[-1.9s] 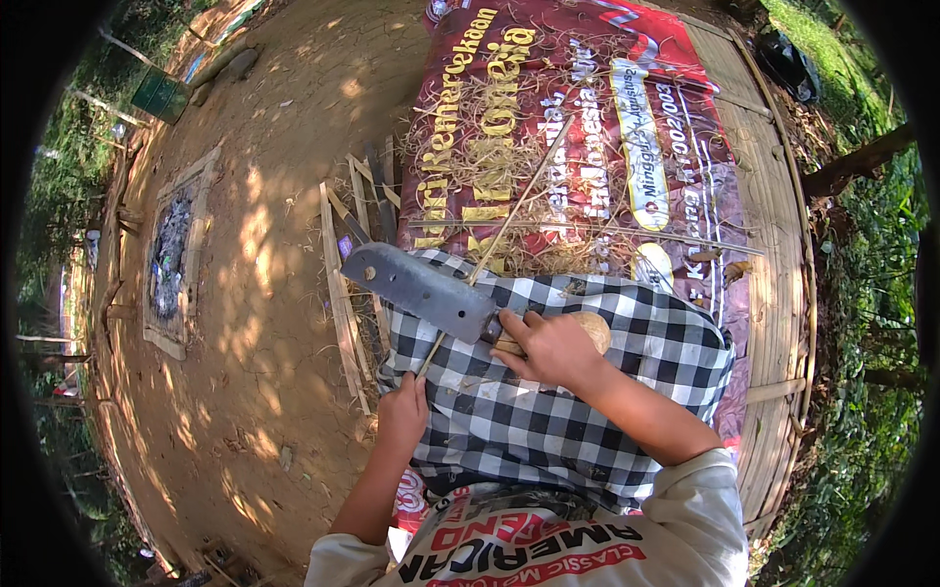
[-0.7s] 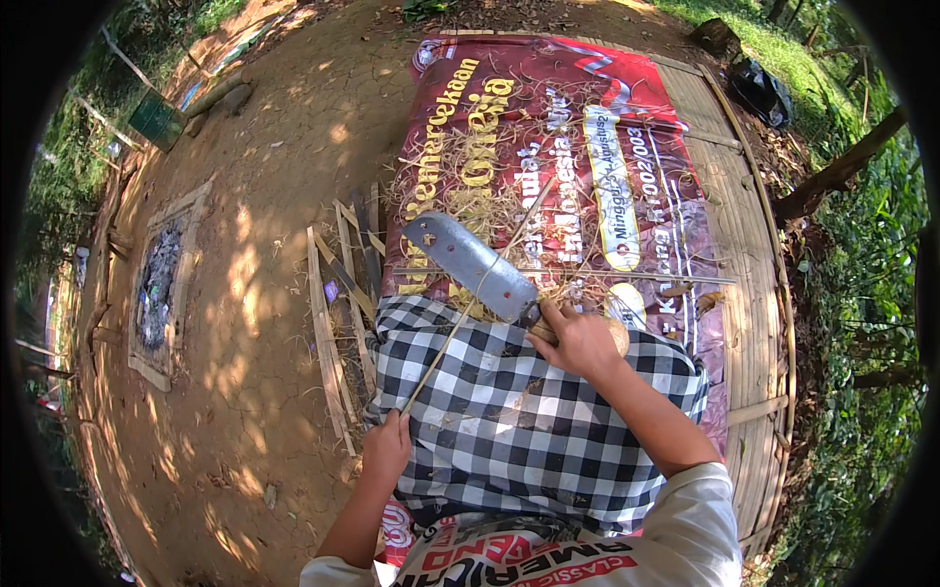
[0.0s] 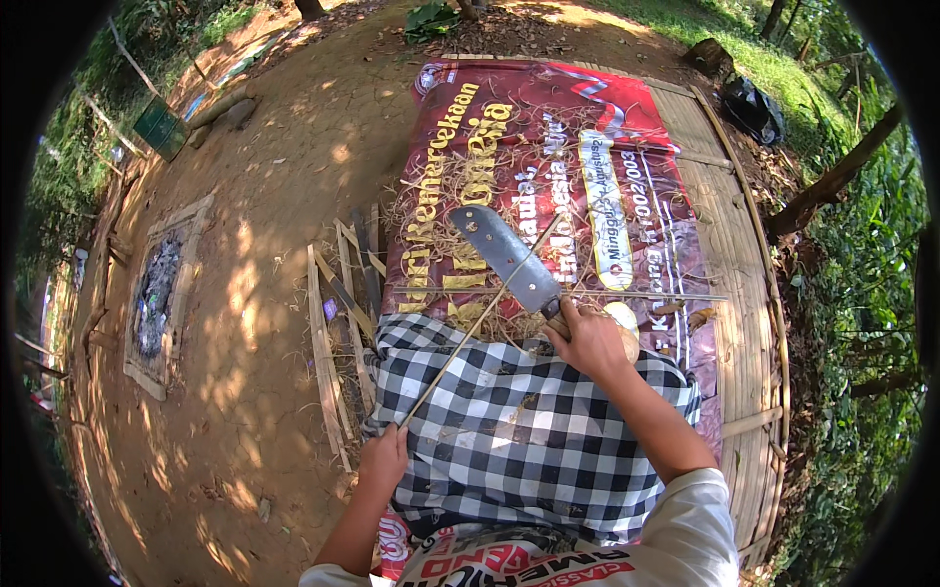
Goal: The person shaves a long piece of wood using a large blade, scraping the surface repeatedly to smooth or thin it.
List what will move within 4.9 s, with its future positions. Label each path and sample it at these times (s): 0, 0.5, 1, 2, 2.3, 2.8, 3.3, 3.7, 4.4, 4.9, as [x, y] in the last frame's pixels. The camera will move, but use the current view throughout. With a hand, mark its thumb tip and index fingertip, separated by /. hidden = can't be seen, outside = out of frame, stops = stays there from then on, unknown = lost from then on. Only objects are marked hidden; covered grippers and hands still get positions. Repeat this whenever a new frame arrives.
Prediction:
large knife with perforated blade and wooden handle: [524, 274] [479, 310] [460, 342] [604, 217] [606, 241] [609, 241] [630, 230] [653, 220] [531, 285] [546, 266]
long thin bamboo strip: [473, 329] [456, 324] [464, 317] [470, 315] [467, 315] [461, 274] [474, 235] [491, 252] [508, 304] [504, 315]
left hand: [405, 428]/[398, 437] [402, 428]/[397, 435] [404, 424]/[398, 435] [406, 424]/[401, 433] [405, 423]/[401, 432] [398, 382]/[396, 401] [426, 347]/[419, 367] [458, 350]/[454, 385] [482, 343]/[487, 371] [468, 375]/[462, 395]
right hand: [549, 331]/[566, 297] [528, 349]/[536, 315] [509, 382]/[516, 346] [608, 273]/[628, 261] [615, 292]/[635, 281] [619, 291]/[638, 282] [633, 281]/[649, 274] [643, 279]/[656, 271] [586, 336]/[592, 300] [580, 328]/[593, 291]

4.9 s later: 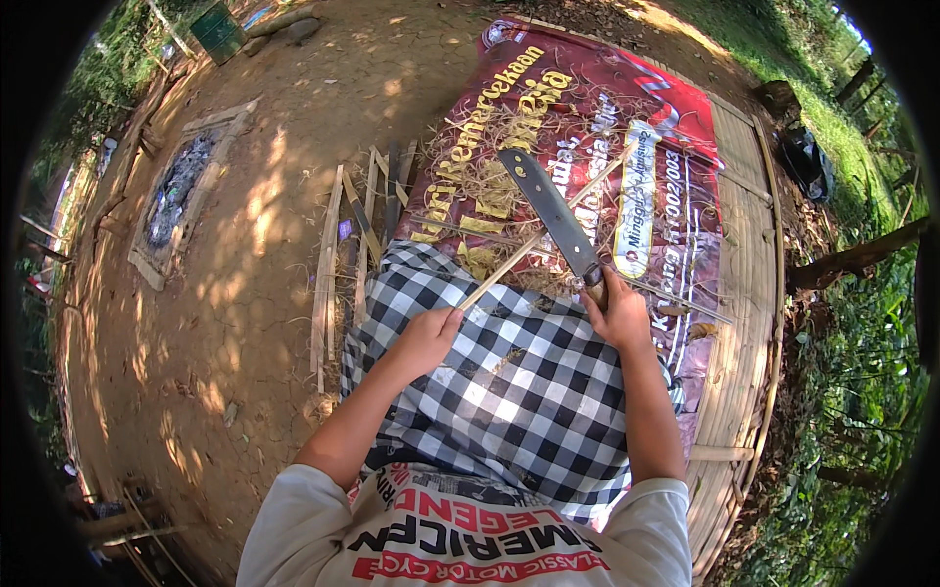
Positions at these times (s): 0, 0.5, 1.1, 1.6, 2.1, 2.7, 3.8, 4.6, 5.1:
large knife with perforated blade and wooden handle: [564, 229] [553, 237] [485, 290] [529, 256] [537, 239] [553, 230] [583, 246] [718, 393] [737, 350]
long thin bamboo strip: [511, 263] [489, 270] [450, 302] [456, 301] [461, 298] [467, 292] [477, 288] [454, 277] [445, 322]
left hand: [461, 311]/[449, 331] [417, 339]/[408, 351] [380, 377]/[373, 387] [385, 376]/[376, 388] [384, 375]/[375, 385] [384, 373]/[375, 384] [384, 373]/[373, 387] [373, 359]/[363, 384] [381, 370]/[360, 388]
right hand: [582, 298]/[603, 266] [575, 301]/[592, 271] [538, 326]/[549, 294] [568, 307]/[583, 276] [568, 288]/[586, 259] [580, 286]/[596, 257] [599, 291]/[623, 280] [709, 390]/[709, 400] [669, 412]/[684, 399]

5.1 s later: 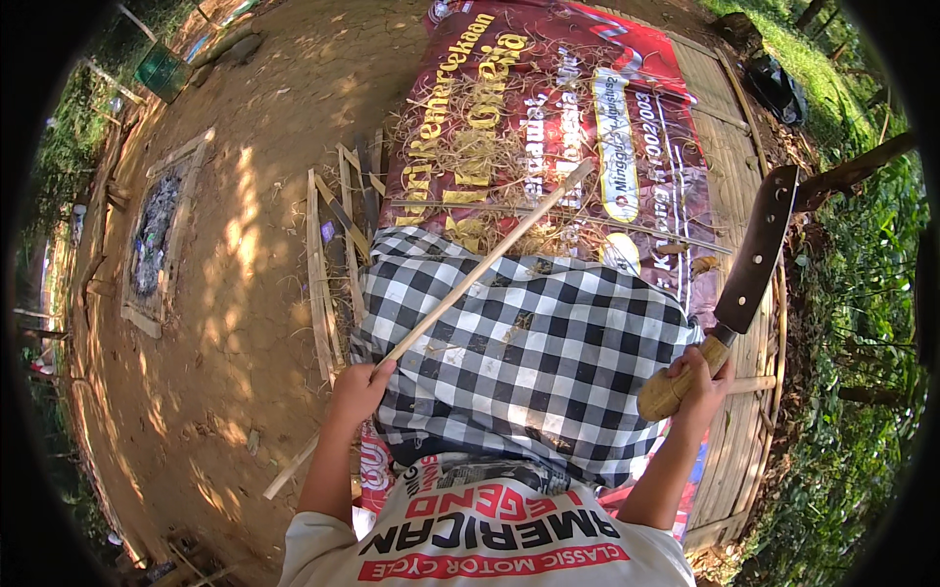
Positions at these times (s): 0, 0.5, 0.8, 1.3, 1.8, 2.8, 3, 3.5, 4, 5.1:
large knife with perforated blade and wooden handle: [749, 279] [540, 287] [522, 292] [524, 288] [529, 284] [524, 301] [560, 271] [520, 310] [543, 288] [504, 325]
long thin bamboo strip: [448, 301] [443, 302] [441, 312] [440, 312] [444, 312] [446, 320] [449, 308] [443, 317] [440, 305] [434, 312]
right hand: [692, 351]/[705, 336] [548, 377]/[538, 349] [525, 382]/[517, 357] [518, 363]/[523, 356] [529, 372]/[534, 360] [531, 387]/[532, 375] [543, 359]/[544, 349] [536, 397]/[537, 385] [542, 378]/[541, 369] [529, 412]/[527, 398]

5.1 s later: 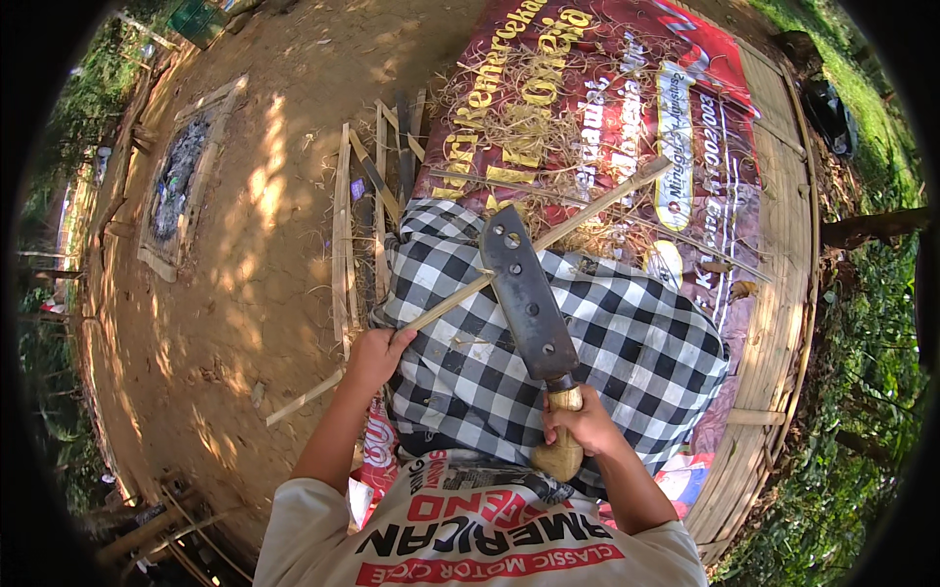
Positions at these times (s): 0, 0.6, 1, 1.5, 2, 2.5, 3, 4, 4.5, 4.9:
large knife with perforated blade and wooden handle: [536, 323] [532, 329] [537, 317] [518, 328] [535, 310] [581, 284] [690, 272] [664, 242] [653, 265] [647, 266]
long thin bamboo strip: [461, 295] [460, 293] [462, 285] [457, 290] [459, 280] [490, 285] [573, 324] [554, 294] [560, 302] [557, 286]
left hand: [416, 329]/[396, 346] [413, 328]/[395, 348] [415, 325]/[399, 343] [412, 329]/[402, 344] [412, 329]/[402, 345] [457, 316]/[441, 332] [521, 360]/[505, 352] [384, 405]/[381, 406] stops
right hand: [548, 418]/[547, 403] [548, 423]/[544, 409] [559, 413]/[555, 397] [542, 424]/[539, 415] [549, 413]/[546, 400] [558, 384]/[564, 377] [606, 323]/[615, 304] [615, 337]/[624, 316] [636, 369]/[644, 356] [637, 377]/[643, 360]

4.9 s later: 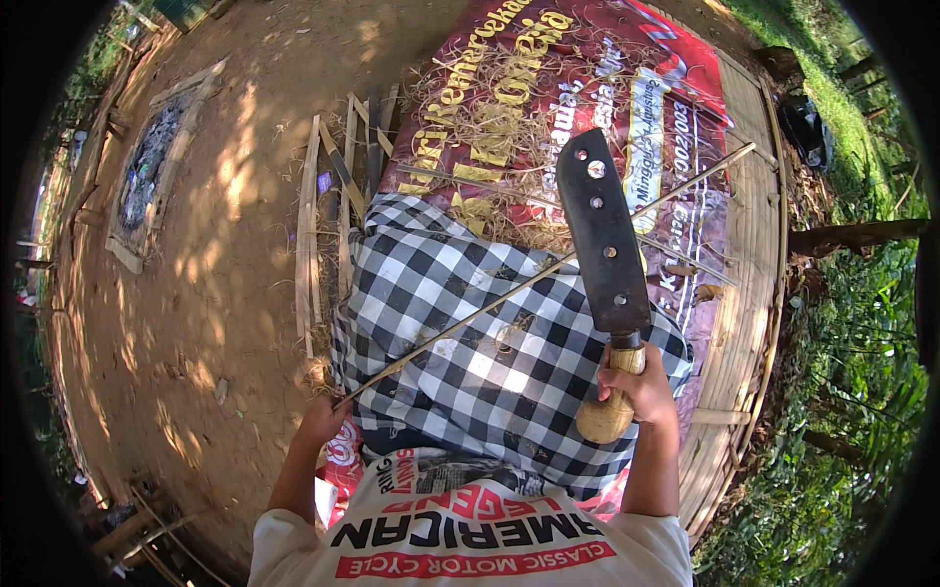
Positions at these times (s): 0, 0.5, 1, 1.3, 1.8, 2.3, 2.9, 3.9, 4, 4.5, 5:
large knife with perforated blade and wooden handle: [613, 270] [611, 277] [610, 269] [595, 276] [569, 296] [548, 300] [565, 278] [555, 271] [564, 266] [579, 250] [508, 289]
long thin bamboo strip: [521, 288] [518, 279] [514, 266] [513, 267] [511, 271] [500, 272] [497, 264] [498, 272] [502, 268] stops
right hand: [601, 378]/[607, 362] [591, 381]/[593, 366] [622, 347]/[606, 352] [615, 350]/[602, 359] [586, 370]/[577, 378] [563, 376]/[556, 380] [582, 351]/[572, 362] [564, 340]/[556, 351] [583, 331]/[573, 344] [589, 320]/[573, 335] [528, 354]/[525, 363]

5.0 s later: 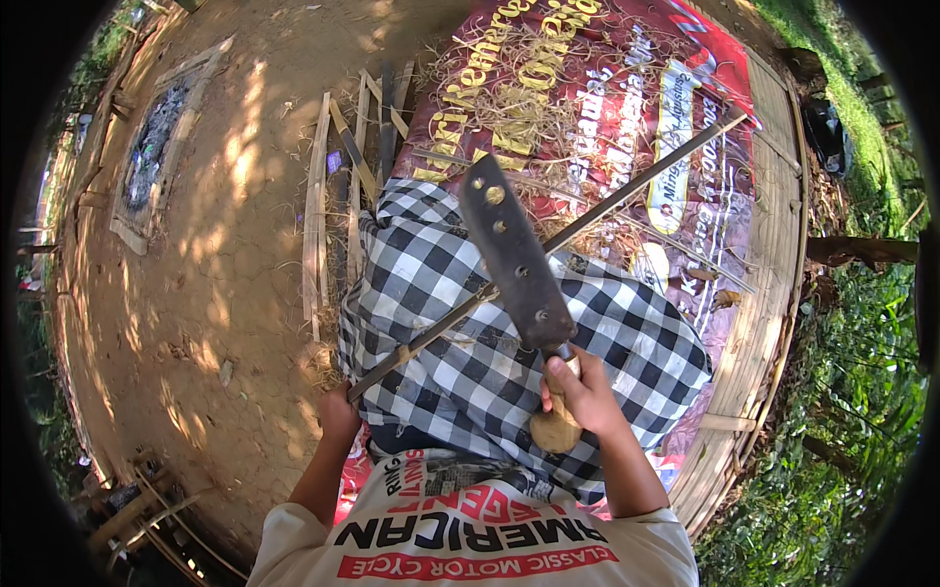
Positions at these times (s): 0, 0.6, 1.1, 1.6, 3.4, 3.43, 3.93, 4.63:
large knife with perforated blade and wooden handle: [529, 288] [482, 322] [480, 330] [517, 301] [509, 290] [519, 283] [473, 333] [471, 328]
long thin bamboo strip: [524, 263] [522, 266] [522, 256] [513, 240] [517, 232] [517, 235] [515, 246] [510, 229]
left hand: [357, 389]/[351, 389] [362, 389]/[356, 388] [365, 388]/[361, 386] [366, 377]/[354, 383] [374, 366]/[356, 380] stops
right hand: [548, 359]/[543, 367] [529, 386]/[530, 397] [514, 399]/[515, 405] [539, 381]/[534, 390] [536, 363]/[531, 368] [532, 366]/[528, 371] [514, 397]/[514, 406] [511, 395]/[508, 405]

